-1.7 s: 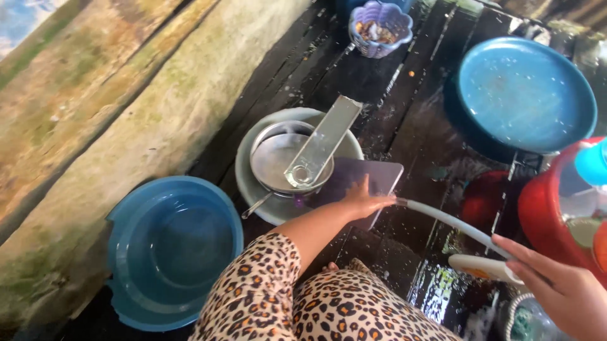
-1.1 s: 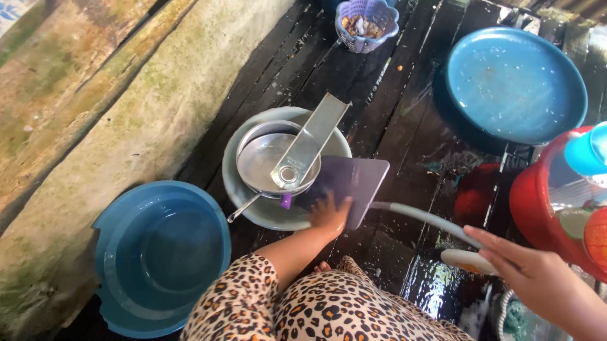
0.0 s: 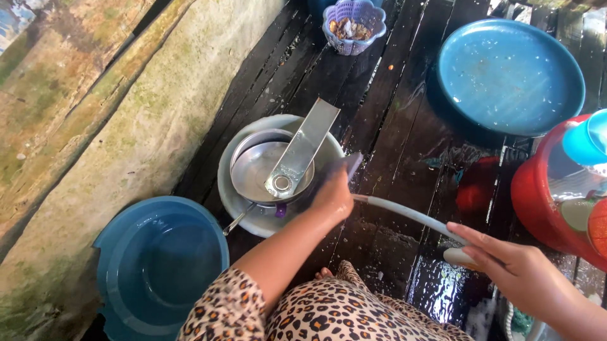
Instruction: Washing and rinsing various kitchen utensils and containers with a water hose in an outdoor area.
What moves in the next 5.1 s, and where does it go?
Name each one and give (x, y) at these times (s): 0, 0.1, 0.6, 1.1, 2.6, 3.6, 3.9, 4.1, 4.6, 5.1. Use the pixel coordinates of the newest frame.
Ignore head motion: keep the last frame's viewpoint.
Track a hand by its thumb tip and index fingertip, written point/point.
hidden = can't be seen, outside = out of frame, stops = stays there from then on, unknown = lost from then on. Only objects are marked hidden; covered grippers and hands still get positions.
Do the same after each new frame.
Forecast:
grey water hose: (432, 223) (435, 220) (418, 210) (406, 218) (425, 192) (413, 191) (409, 187) (407, 191) (408, 190) (432, 178)
purple cutting board: (340, 175) (336, 165) (318, 184) (317, 180) (118, 320) (193, 244) stops
long metal grater: (303, 148) (303, 148) (303, 148) (303, 148) (303, 148) (318, 136) (313, 135) (315, 132) (324, 151) (318, 144)
left hand: (351, 194)/(341, 162) (334, 184)/(328, 158) (334, 155)/(322, 158) (322, 161)/(326, 134) (79, 336)/(63, 340) (277, 170)/(275, 154) (279, 174)/(270, 161) (289, 166)/(290, 154) (278, 157)/(290, 161) (266, 160)/(276, 163)
right hand: (466, 255)/(454, 225) (470, 254)/(459, 224) (470, 257)/(455, 220) (445, 262)/(432, 222) (462, 232)/(455, 201) (443, 226)/(437, 197) (437, 219)/(428, 188) (433, 224)/(425, 192) (436, 231)/(434, 201) (454, 221)/(452, 184)

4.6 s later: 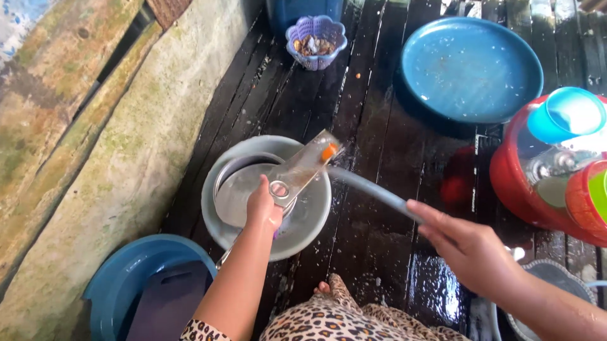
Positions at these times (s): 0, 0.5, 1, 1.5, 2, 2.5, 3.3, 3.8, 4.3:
grey water hose: (389, 198) (409, 185) (400, 188) (415, 203) (397, 199) (433, 180) (442, 165) (434, 169) (500, 271)
long metal grater: (303, 169) (296, 163) (301, 170) (303, 176) (309, 163) (318, 156) (341, 152) (354, 157) (342, 157)
left hand: (261, 179)/(275, 181) (249, 184)/(260, 185) (274, 185)/(275, 185) (276, 195)/(278, 193) (269, 193)/(277, 193) (270, 191)/(279, 190) (279, 188)/(289, 189) (284, 188)/(295, 190) (281, 190)/(290, 190)
right hand: (421, 236)/(415, 205) (436, 224)/(429, 187) (424, 222)/(419, 191) (421, 214)/(409, 210) (405, 217)/(396, 193) (439, 199)/(429, 182) (447, 178)/(425, 171) (438, 173)/(430, 166) (439, 184)/(440, 177)

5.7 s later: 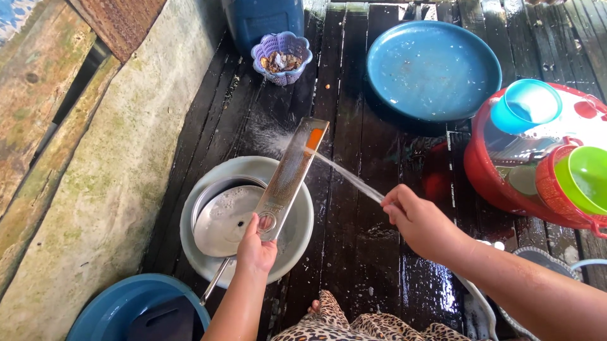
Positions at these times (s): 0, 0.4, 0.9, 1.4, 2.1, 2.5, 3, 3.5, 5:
grey water hose: (474, 294) (468, 290) (471, 280) (471, 282) (470, 308) (464, 297) (461, 290) (434, 290) (368, 242)
long metal grater: (292, 178) (295, 177) (294, 176) (294, 175) (297, 170) (298, 166) (301, 167) (311, 150) outside
left hand: (253, 216)/(260, 217) (254, 216)/(261, 215) (254, 214)/(261, 215) (254, 214)/(261, 214) (255, 211)/(265, 209) (255, 208)/(267, 205) (256, 210)/(265, 208) (298, 183)/(303, 180) outside
right hand: (386, 209)/(388, 205) (388, 207)/(389, 201) (400, 191)/(402, 188) (399, 196)/(400, 193) (376, 223)/(378, 219) (381, 210)/(382, 205) (390, 200)/(389, 195) (370, 229)/(366, 206) (367, 251)/(363, 237)

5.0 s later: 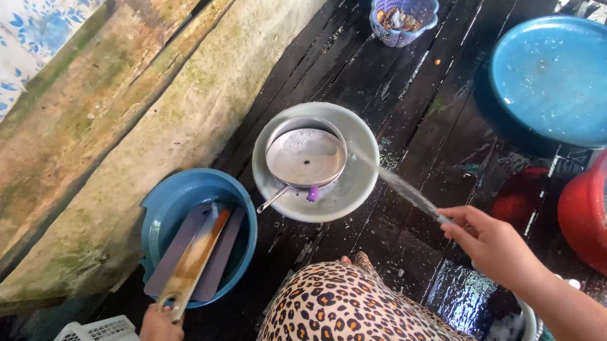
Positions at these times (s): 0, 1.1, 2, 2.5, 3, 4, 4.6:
grey water hose: (446, 221) (440, 223) (462, 195) (445, 215) (455, 214) (466, 206) (464, 206)
round metal pot lid: (305, 158) (310, 163) (358, 130) (347, 126) (348, 129) (174, 218) (193, 236)
left hand: (146, 312)/(151, 320) (329, 182)/(334, 172) (356, 143)/(347, 130) (353, 172)/(366, 162) (345, 180)/(358, 172) (118, 230)/(139, 239) (167, 247)/(158, 268)
right hand: (443, 228)/(441, 215) (425, 227)/(420, 211) (452, 198)/(453, 183) (431, 216)/(430, 199) (440, 213)/(442, 201) (453, 208)/(456, 195) (452, 211)/(452, 196)

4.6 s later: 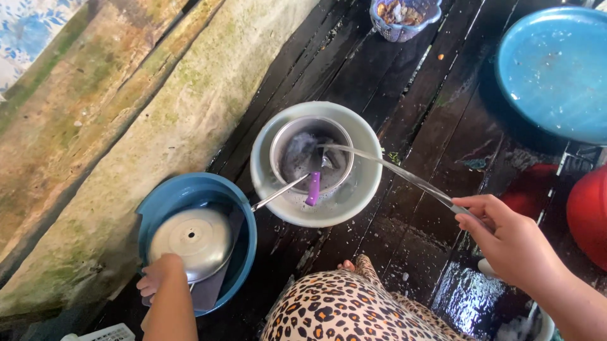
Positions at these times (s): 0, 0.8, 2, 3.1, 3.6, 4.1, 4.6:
grey water hose: (472, 217) (457, 232) (460, 228) (461, 209) (450, 213) (474, 193) (477, 203)
round metal pot lid: (191, 244) (205, 229) stops
metal spatula and purple-handled knife: (303, 183) (320, 174) (362, 157) (370, 144) (371, 140) (285, 164) (206, 244)
left hand: (164, 256)/(155, 277) (319, 182)/(315, 166) (347, 157)/(340, 143) (347, 145)/(344, 149) (364, 150)/(352, 117) (262, 186)/(247, 145) (214, 254)/(190, 232)
right hand: (460, 222)/(459, 206) (442, 236)/(439, 217) (444, 229)/(442, 213) (447, 209)/(447, 195) (434, 213)/(435, 196) (468, 202)/(469, 184) (470, 210)/(472, 194)

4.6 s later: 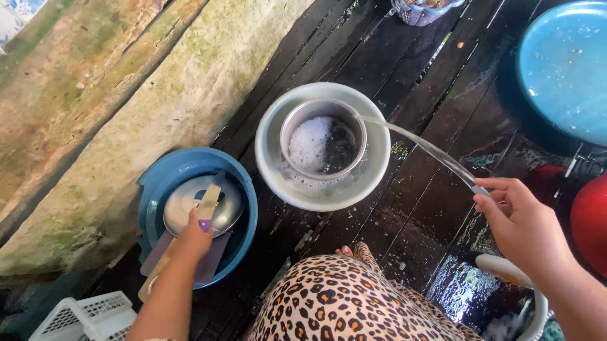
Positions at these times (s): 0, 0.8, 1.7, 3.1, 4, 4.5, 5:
grey water hose: (487, 195) (493, 203) (475, 206) (481, 199) (498, 196) (522, 179) (542, 176)
metal spatula and purple-handled knife: (204, 218) (221, 232) (226, 228) hidden hidden hidden hidden
metal pot: (323, 139) (323, 139) (323, 139) (358, 119) (359, 101) (396, 90) (469, 135)
left hand: (212, 230)/(188, 207) (222, 263)/(217, 234) (226, 240)/(222, 236) (373, 140)/(380, 131) (317, 85)/(320, 89) (335, 86)/(347, 95) (456, 136)/(435, 121)
right hand: (478, 202)/(482, 186) (485, 207)/(486, 190) (466, 212)/(469, 198) (466, 198)/(467, 184) (483, 192)/(484, 182) (514, 179)/(518, 167) (535, 176)/(538, 167)

